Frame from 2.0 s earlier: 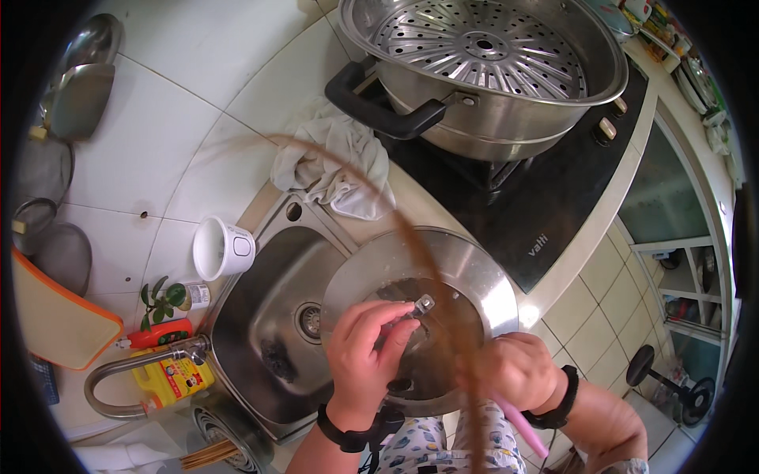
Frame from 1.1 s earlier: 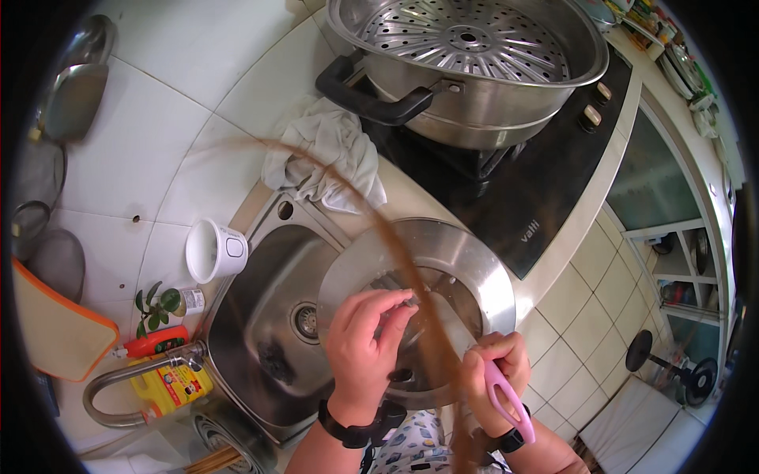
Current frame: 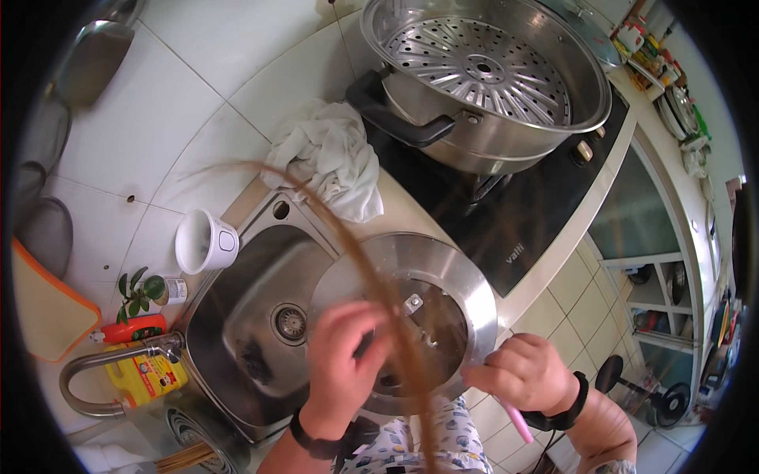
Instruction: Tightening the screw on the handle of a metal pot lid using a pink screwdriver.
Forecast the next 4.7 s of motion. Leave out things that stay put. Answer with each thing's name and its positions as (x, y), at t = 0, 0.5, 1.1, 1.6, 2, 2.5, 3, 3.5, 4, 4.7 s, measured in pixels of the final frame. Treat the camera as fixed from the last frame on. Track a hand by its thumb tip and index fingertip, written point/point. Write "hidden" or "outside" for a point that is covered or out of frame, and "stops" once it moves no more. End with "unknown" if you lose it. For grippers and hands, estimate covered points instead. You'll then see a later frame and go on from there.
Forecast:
steel and glass pot lid: (403, 322) (407, 321) (399, 320) (395, 310) (392, 311) (392, 312) (391, 309) (393, 310) (393, 311) (374, 323)
pink-handled knife used as a screwdriver: (499, 396) (478, 383) (494, 320) (500, 315) (497, 323) (479, 334) (485, 330) (465, 334) (445, 335) (485, 301)
left hand: (397, 336)/(394, 319) (425, 371)/(446, 362) (416, 343)/(392, 310) (394, 347)/(400, 304) (391, 347)/(402, 303) (393, 342)/(402, 301) (391, 340)/(399, 299) (392, 339)/(401, 299) (393, 341)/(397, 300) (374, 349)/(399, 316)
right hand: (473, 381)/(465, 368) (511, 365)/(482, 337) (513, 339)/(465, 321) (520, 333)/(478, 317) (517, 347)/(471, 325) (499, 366)/(462, 335) (502, 361)/(463, 328) (488, 371)/(461, 336) (482, 387)/(449, 325) (486, 293)/(488, 290)

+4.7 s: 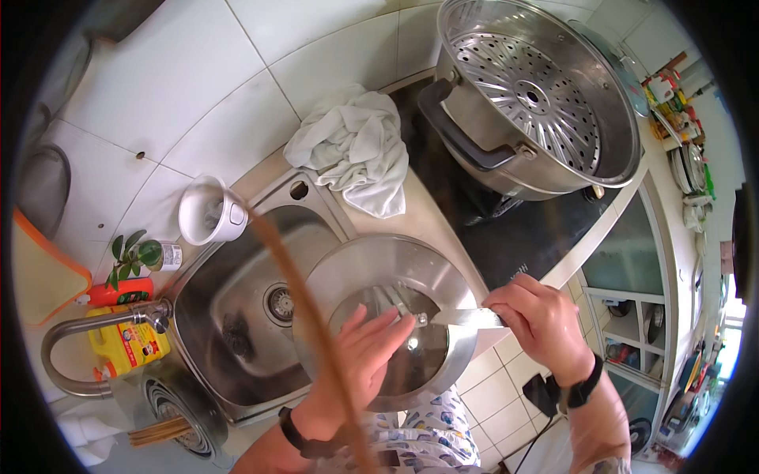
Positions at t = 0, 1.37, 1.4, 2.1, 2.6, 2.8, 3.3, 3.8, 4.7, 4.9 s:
steel and glass pot lid: (387, 322) (376, 322) (376, 323) (375, 322) (374, 321) (380, 322) (400, 301) (397, 305) (394, 306) (388, 307)
pink-handled knife used as a screwdriver: (496, 318) (474, 292) (474, 293) (470, 293) (470, 292) (482, 302) (488, 331) (414, 374) (414, 383) (410, 382)
left hand: (381, 348)/(413, 320) (406, 358)/(400, 343) (407, 358)/(400, 343) unknown
right hand: (497, 310)/(500, 307) (475, 297)/(476, 288) (476, 298)/(477, 288) (473, 297)/(472, 286) (473, 299)/(474, 287) (480, 309)/(486, 297) (485, 346)/(485, 328) (418, 388)/(401, 356) (413, 388)/(400, 355) (412, 385)/(400, 349)

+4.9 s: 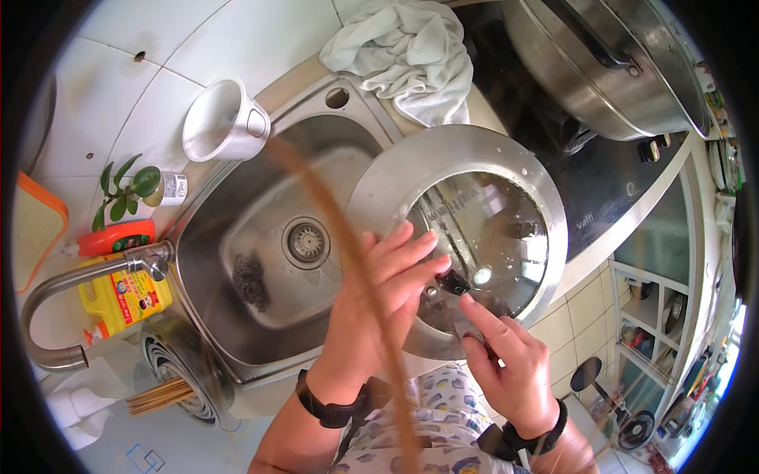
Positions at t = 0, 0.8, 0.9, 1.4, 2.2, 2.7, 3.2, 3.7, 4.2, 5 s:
pink-handled knife used as a screwdriver: (474, 339) (477, 344) (477, 347) (462, 366) (458, 367) (453, 369) (454, 366) (448, 369) (445, 368) (436, 355)
left hand: (417, 280)/(444, 261) (421, 278)/(443, 259) (421, 278)/(443, 260) (423, 278)/(443, 260) (416, 277)/(436, 260) (414, 277)/(436, 258) (409, 279)/(438, 263) (413, 278)/(436, 262) (410, 282)/(436, 264) (355, 170)/(378, 184)
right hand: (472, 343)/(468, 295) (476, 355)/(464, 298) (474, 355)/(470, 295) (453, 358)/(463, 318) (453, 344)/(466, 341) (445, 341)/(459, 337) (447, 336)/(459, 335) (443, 334)/(455, 335) (437, 338)/(445, 340) (431, 341)/(445, 352)

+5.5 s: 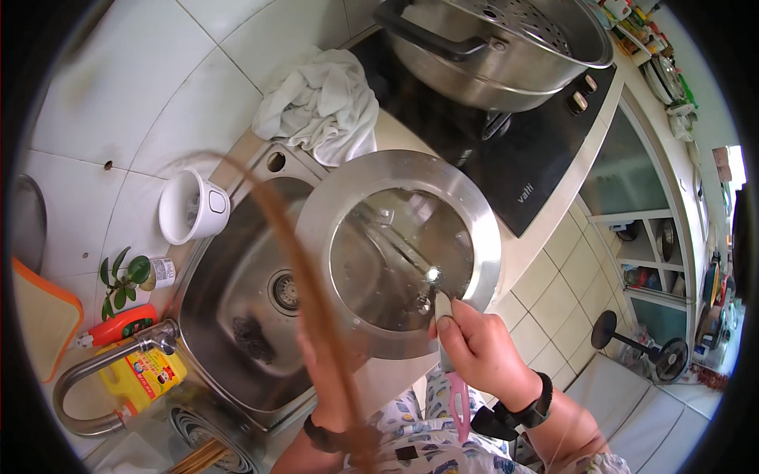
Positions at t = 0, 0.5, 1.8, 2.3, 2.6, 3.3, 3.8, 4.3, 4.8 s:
steel and glass pot lid: (397, 254) (408, 249) (412, 249) (411, 249) (415, 248) (376, 258) (418, 251) stops
pink-handled knife used as a screwdriver: (452, 366) (447, 372) (448, 378) (444, 375) (442, 377) (456, 372) (465, 354) (471, 354) (472, 354)
left hand: (332, 328)/(321, 308) (420, 307)/(413, 286) (419, 303)/(407, 290) (418, 304)/(405, 290) (405, 302)/(397, 280) (349, 341)/(344, 321) (416, 290)/(416, 254) (422, 290)/(428, 268) (433, 285)/(430, 267)
right hand: (437, 326)/(446, 336) (436, 342)/(445, 345) (429, 346)/(437, 343) (428, 346)/(440, 346) (430, 345)/(441, 347) (452, 328)/(451, 337) (457, 300)/(452, 318) stops

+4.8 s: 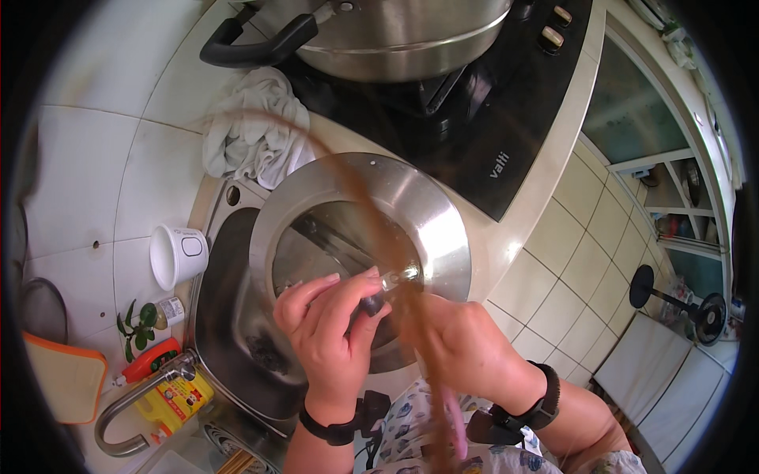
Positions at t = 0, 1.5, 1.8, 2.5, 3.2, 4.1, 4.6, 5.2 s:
pink-handled knife used as a screwdriver: (436, 373) (432, 367) (428, 367) (427, 367) (424, 372) stops
right hand: (407, 318)/(417, 327) (406, 310)/(418, 324) (411, 314)/(413, 323) (408, 311)/(409, 323) (403, 310)/(401, 328) (401, 309)/(395, 330) unknown

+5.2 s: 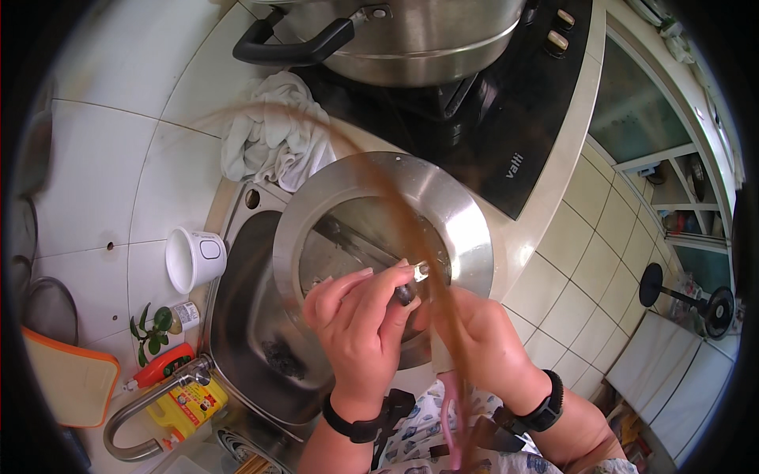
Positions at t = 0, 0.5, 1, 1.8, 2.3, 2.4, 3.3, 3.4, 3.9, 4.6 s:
pink-handled knife used as a screwdriver: (444, 366) (443, 367) (450, 365) (474, 344) (486, 355) (485, 350) (496, 343) (491, 344) (496, 341) (498, 348)
left hand: (407, 295)/(405, 274) (407, 295)/(403, 275) (410, 296)/(404, 272) (486, 384)/(484, 384) (412, 302)/(390, 277) (418, 299)/(400, 273) (417, 301)/(406, 284) (417, 301)/(406, 284) unknown
right hand: (428, 306)/(421, 328) (428, 306)/(420, 326) (432, 308)/(429, 323) (470, 342)/(441, 323) (458, 343)/(444, 328) (455, 337)/(442, 326) (456, 320)/(465, 317) stops

